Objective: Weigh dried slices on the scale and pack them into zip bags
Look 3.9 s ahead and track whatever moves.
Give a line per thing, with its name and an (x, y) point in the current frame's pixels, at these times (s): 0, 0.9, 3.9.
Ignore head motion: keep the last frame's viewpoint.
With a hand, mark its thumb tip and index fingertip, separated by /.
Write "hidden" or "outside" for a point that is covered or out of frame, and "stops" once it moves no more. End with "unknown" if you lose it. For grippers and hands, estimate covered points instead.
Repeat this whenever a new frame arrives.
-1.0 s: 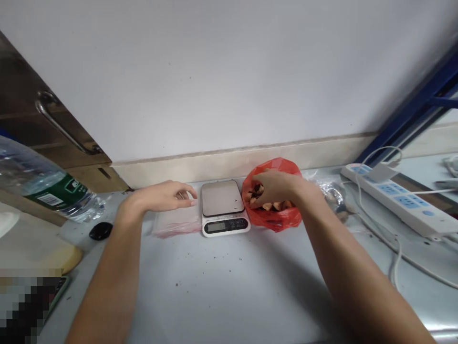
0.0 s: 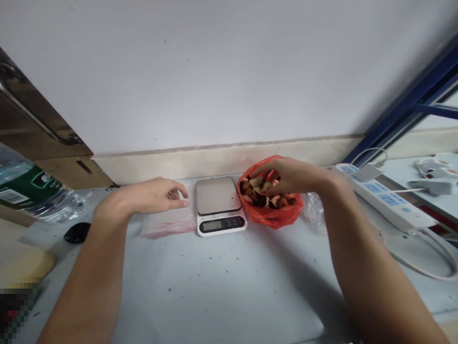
bunch of dried slices: (266, 186) (218, 196) (221, 198)
left hand: (187, 203)/(184, 201) (178, 220)/(181, 210) unknown
right hand: (267, 191)/(249, 184) (221, 196)/(213, 182) (254, 180)/(242, 173)

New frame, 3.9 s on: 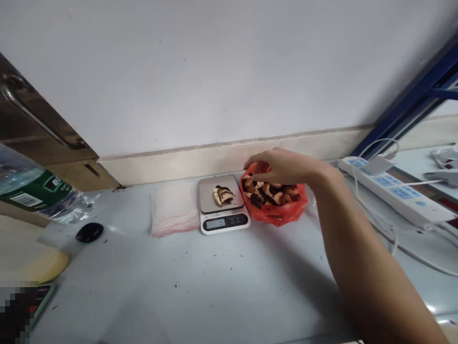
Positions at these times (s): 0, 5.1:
right hand: (256, 177)/(244, 171) (254, 198)/(260, 201)

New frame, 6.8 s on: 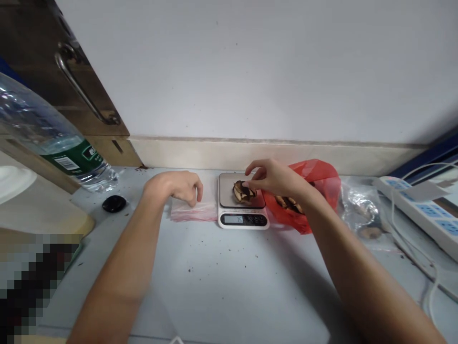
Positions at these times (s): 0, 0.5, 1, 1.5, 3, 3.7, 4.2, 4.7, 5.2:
bunch of dried slices: (243, 193) (243, 193) (243, 193) (243, 193) (247, 186) (201, 197) (194, 195) (190, 197) (200, 199)
clear zip bag: (193, 204) (200, 189) (236, 179) (196, 186) (208, 190) (208, 187) (201, 183) (199, 186) (211, 186)
left hand: (188, 205)/(197, 204) (207, 175)/(208, 177) (246, 210)/(253, 145) (205, 184)/(200, 157) (223, 201)/(228, 188) (228, 187)/(230, 174) (219, 179)/(222, 157) (219, 186)/(223, 167) (228, 189)/(236, 167)
right hand: (244, 185)/(244, 180) (234, 173)/(225, 170) (230, 176)/(237, 176) (255, 162)/(254, 162) (245, 193)/(238, 191) (243, 185)/(224, 137) (244, 193)/(231, 189) (245, 196)/(237, 198) (240, 175)/(232, 174)

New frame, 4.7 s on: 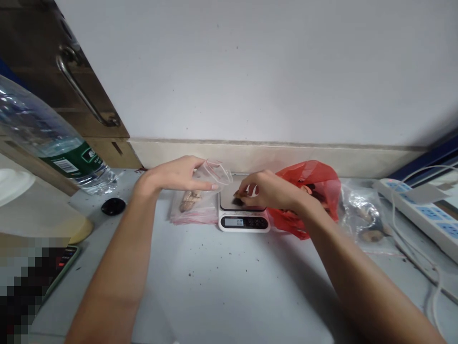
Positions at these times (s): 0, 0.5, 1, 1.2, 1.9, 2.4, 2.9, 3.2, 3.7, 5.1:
bunch of dried slices: (190, 200) (200, 202) (207, 201) (210, 201) (256, 196) (250, 194) (253, 203) (246, 198) (237, 203) (255, 194)
clear zip bag: (200, 189) (211, 189) (216, 185) (219, 185) (259, 176) (260, 175) (263, 187) (256, 182) (248, 186) (273, 178)
left hand: (220, 188)/(223, 169) (229, 192)/(236, 169) (230, 188)/(233, 163) (231, 187)/(235, 160) (244, 162)/(238, 153) (251, 152)/(241, 162) (256, 164)/(247, 179) (255, 160)/(249, 169) (253, 159)/(250, 170) (247, 153)/(238, 163)
right hand: (246, 198)/(238, 200) (242, 178)/(233, 177) (257, 182)/(243, 178) (252, 181)/(243, 175) (256, 157)/(272, 156) (267, 160)/(272, 155) (260, 165)/(258, 174) (259, 168)/(259, 174) (261, 167)/(263, 179) (293, 155)/(307, 167)

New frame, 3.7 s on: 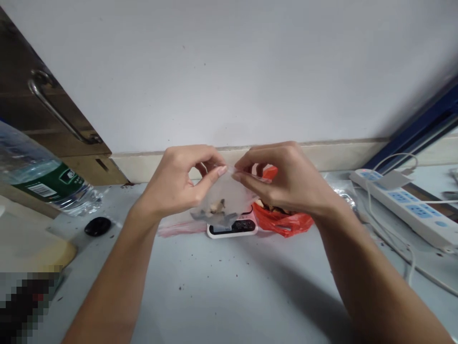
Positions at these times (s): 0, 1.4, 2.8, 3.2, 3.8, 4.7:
bunch of dried slices: (215, 211) (232, 200) (344, 184) (344, 184) hidden hidden
clear zip bag: (218, 195) (239, 185) (344, 198) stops
bunch of dried slices: hidden hidden hidden hidden (282, 187) (240, 173)
left hand: (225, 168)/(225, 177) (217, 163)/(211, 173) (259, 188)/(259, 193) (235, 187)/(238, 192) (233, 187)/(236, 190) (210, 199)/(214, 187)
right hand: (233, 174)/(237, 185) (264, 159)/(278, 169) (276, 200)/(275, 198) (270, 201)/(275, 199) (282, 197)/(271, 189) (233, 181)/(229, 168)

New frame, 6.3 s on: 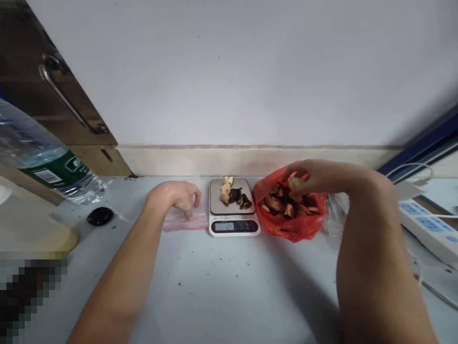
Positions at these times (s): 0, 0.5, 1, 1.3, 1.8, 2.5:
tan dried slice with dark rind: (228, 183) (228, 183) (228, 183) (230, 181) (258, 165) (276, 167)
left hand: (185, 220)/(193, 210) (181, 216)/(190, 210) (176, 208)/(188, 206) (176, 209)/(188, 206) (180, 194)/(185, 193) (180, 194)/(193, 189)
right hand: (295, 190)/(287, 189) (246, 189)/(234, 182) (240, 186)/(237, 188) (231, 184)/(221, 179) (257, 169)/(249, 164) (273, 177)/(266, 170)

